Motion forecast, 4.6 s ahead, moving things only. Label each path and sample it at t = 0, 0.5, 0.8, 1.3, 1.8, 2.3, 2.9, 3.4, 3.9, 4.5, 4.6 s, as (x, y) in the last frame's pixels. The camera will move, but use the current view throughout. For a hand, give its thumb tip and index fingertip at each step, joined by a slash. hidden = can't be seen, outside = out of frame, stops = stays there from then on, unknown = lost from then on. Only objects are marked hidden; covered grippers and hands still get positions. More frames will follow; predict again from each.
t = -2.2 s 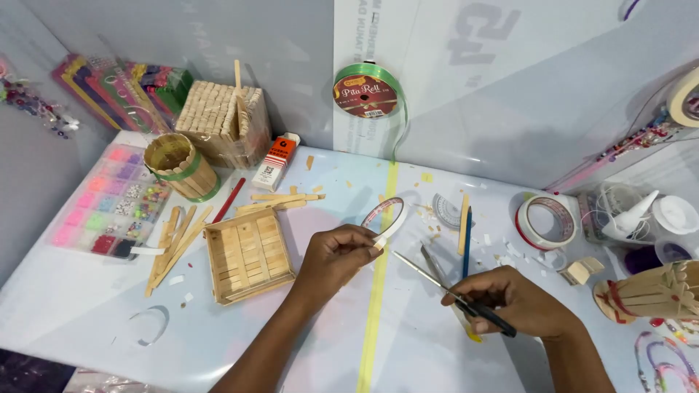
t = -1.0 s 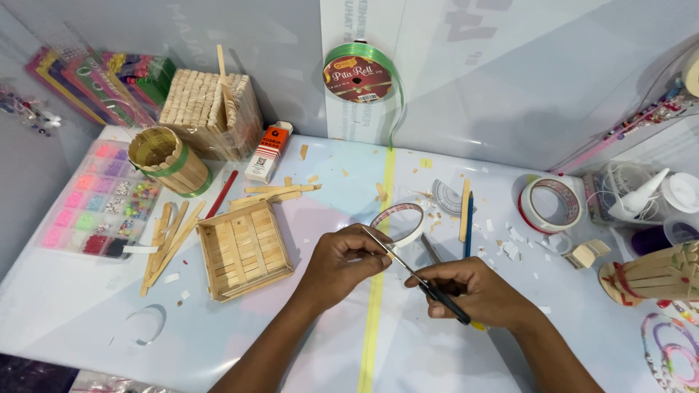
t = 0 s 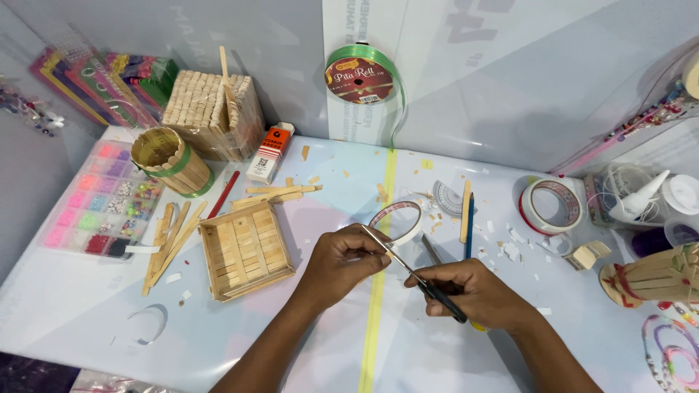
black-handled scissors: (417, 278) (419, 275) (432, 270) (494, 238) (491, 238) stops
thin white tape roll: (394, 224) (392, 220) (397, 218) (385, 209) (405, 231) (416, 286) (546, 207) (540, 217) stops
wooden craft stick: (384, 259) (387, 258) (390, 260) (379, 246) (362, 276) (364, 302) (375, 230) (392, 241) stops
left hand: (389, 261)/(388, 260) (388, 264)/(386, 261) (392, 262)/(390, 263) (382, 251)/(383, 252) (381, 267)/(378, 266) (392, 294)/(392, 297) (377, 235)/(379, 241) (391, 246)/(391, 250) (386, 244)/(386, 250) (388, 245)/(391, 239) (388, 245)/(391, 238)
right hand: (424, 311)/(406, 285) (425, 307)/(405, 282) (453, 296)/(414, 282) (485, 260)/(477, 235) (490, 261)/(499, 261) (438, 278)/(418, 255) (545, 230)/(560, 209) (398, 241)/(396, 237) (394, 235)/(396, 246) (398, 229)/(399, 239) (401, 226)/(401, 238)

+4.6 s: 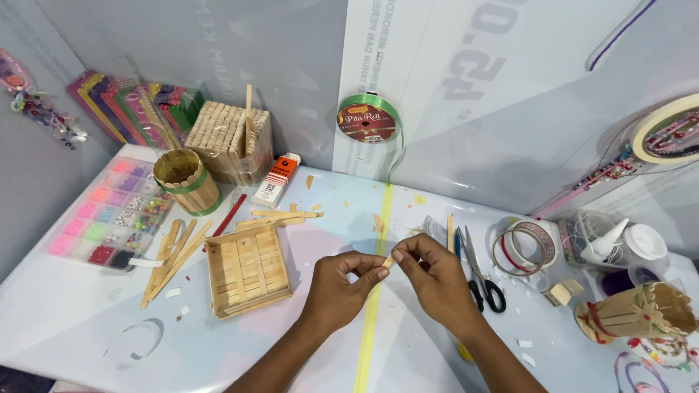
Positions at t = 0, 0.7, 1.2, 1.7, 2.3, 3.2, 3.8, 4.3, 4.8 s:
black-handled scissors: (476, 273) (476, 273) (476, 273) (476, 273) (476, 273) (475, 277) (478, 275) (486, 270) (413, 307)
left hand: (385, 270)/(388, 264) (387, 272)/(395, 262) (387, 282)/(387, 278) (391, 283)/(388, 281) (391, 269)/(392, 261) (379, 260)/(381, 266) (371, 262)/(378, 243) (377, 263)/(374, 240) (384, 270)/(375, 237)
right hand: (397, 252)/(398, 263) (401, 252)/(400, 261) (400, 254)/(399, 263) (411, 246)/(412, 256) (399, 250)/(399, 259) (485, 305)/(489, 280) (478, 301)/(484, 288) (492, 294)/(484, 275) (416, 337)/(412, 314)

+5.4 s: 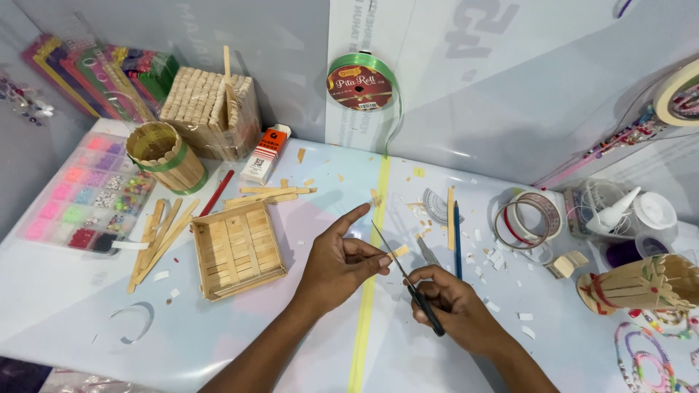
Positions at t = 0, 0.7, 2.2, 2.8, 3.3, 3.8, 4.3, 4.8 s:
wooden craft stick: (392, 254) (385, 256) (389, 248) (388, 247) (387, 247) (370, 242) stops
left hand: (390, 257)/(368, 207) (387, 256)/(370, 210) (385, 248)/(367, 214) (386, 254)/(372, 217) (386, 254)/(371, 218) (371, 238)/(375, 218) (356, 229)/(368, 214) (366, 231)/(354, 207)

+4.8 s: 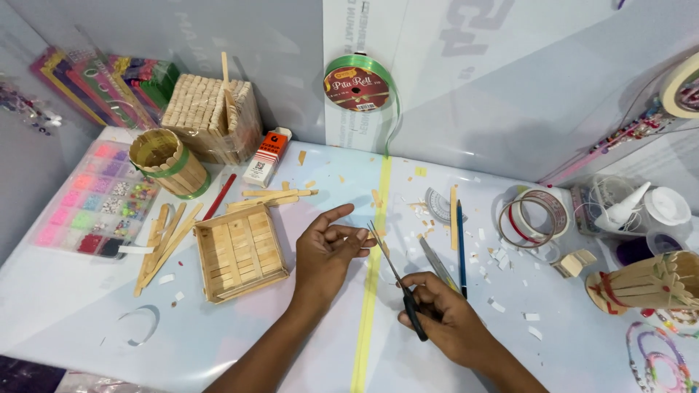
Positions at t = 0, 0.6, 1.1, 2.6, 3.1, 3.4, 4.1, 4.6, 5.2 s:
black-handled scissors: (401, 283) (399, 280) (417, 263) (433, 254) (434, 253) (439, 250) (449, 249) (438, 260) (425, 271)
wooden craft stick: (369, 239) (377, 242) hidden (364, 254) (364, 254) (364, 254) hidden hidden hidden
left hand: (365, 232)/(353, 208) (375, 238)/(358, 215) (355, 243)/(362, 230) (338, 234)/(344, 212) (343, 254)/(349, 261) (340, 260)/(351, 264) (369, 246)/(376, 247) (374, 242)/(378, 241) (372, 242)/(352, 228)
right hand: (403, 315)/(397, 288) (402, 312)/(395, 286) (426, 300)/(426, 266) (444, 289)/(451, 249) (445, 290)/(449, 248) (449, 286)/(452, 246) (445, 283)/(453, 247) (434, 291)/(431, 263) (426, 302)/(415, 273)

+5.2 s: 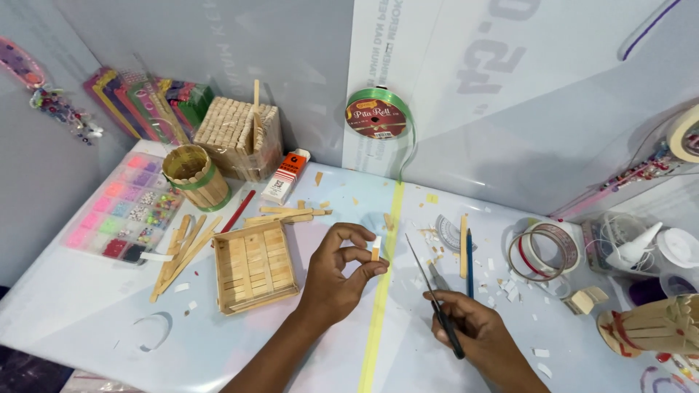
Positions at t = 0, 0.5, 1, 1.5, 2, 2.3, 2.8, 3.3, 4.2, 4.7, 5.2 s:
black-handled scissors: (433, 297) (441, 302) (439, 305) (423, 296) (421, 294) (420, 293) (419, 293) (419, 295) (441, 278) (446, 275) (430, 278)
small wooden stick piece with white tape: (376, 250) (385, 269) (394, 270) (402, 279) (402, 279) (403, 277) (403, 276) (402, 276) (373, 251) hidden hidden
left hand: (382, 264)/(364, 249) (396, 282)/(392, 268) (392, 270)/(386, 229) (404, 277)/(391, 235) (404, 278)/(391, 234) (404, 276)/(391, 234) (404, 275)/(390, 233) (403, 275)/(390, 233) (376, 257)/(384, 242) (385, 285)/(381, 271) (409, 285)/(412, 276)
right hand: (433, 328)/(423, 298) (435, 332)/(424, 303) (430, 337)/(416, 315) (420, 337)/(406, 310) (418, 335)/(406, 308) (418, 334)/(405, 307) (418, 332)/(405, 303) (419, 333)/(404, 305) (436, 317)/(442, 280) (439, 312)/(449, 273) (426, 315)/(435, 278)

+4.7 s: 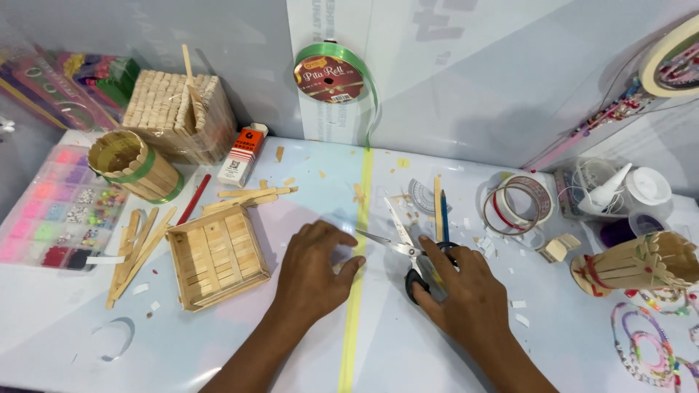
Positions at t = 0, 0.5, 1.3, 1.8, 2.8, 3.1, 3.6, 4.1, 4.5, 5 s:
black-handled scissors: (412, 251) (393, 257) (387, 272) (343, 274) (343, 274) (343, 274) (343, 274) (343, 274) (375, 273) (385, 268)
wooden craft stick: hidden hidden (344, 265) (344, 265) (344, 265) (344, 265) (343, 266) (348, 268) (356, 238) (351, 231)
left hand: (359, 261)/(354, 246) (382, 260)/(383, 250) (358, 240)/(356, 234) (373, 256)/(370, 250) (376, 257)/(371, 258) (372, 257)/(371, 256) (324, 265)/(307, 275) (332, 267)/(339, 264) (343, 238)/(344, 227) (338, 232)/(333, 210)
right hand: (417, 280)/(424, 240) (404, 285)/(409, 247) (403, 303)/(402, 277) (380, 260)/(377, 257) (385, 266)/(375, 258) (385, 267)/(374, 259) (373, 282)/(361, 275) (362, 269)/(354, 265) (403, 296)/(414, 266) (415, 294)/(408, 270)

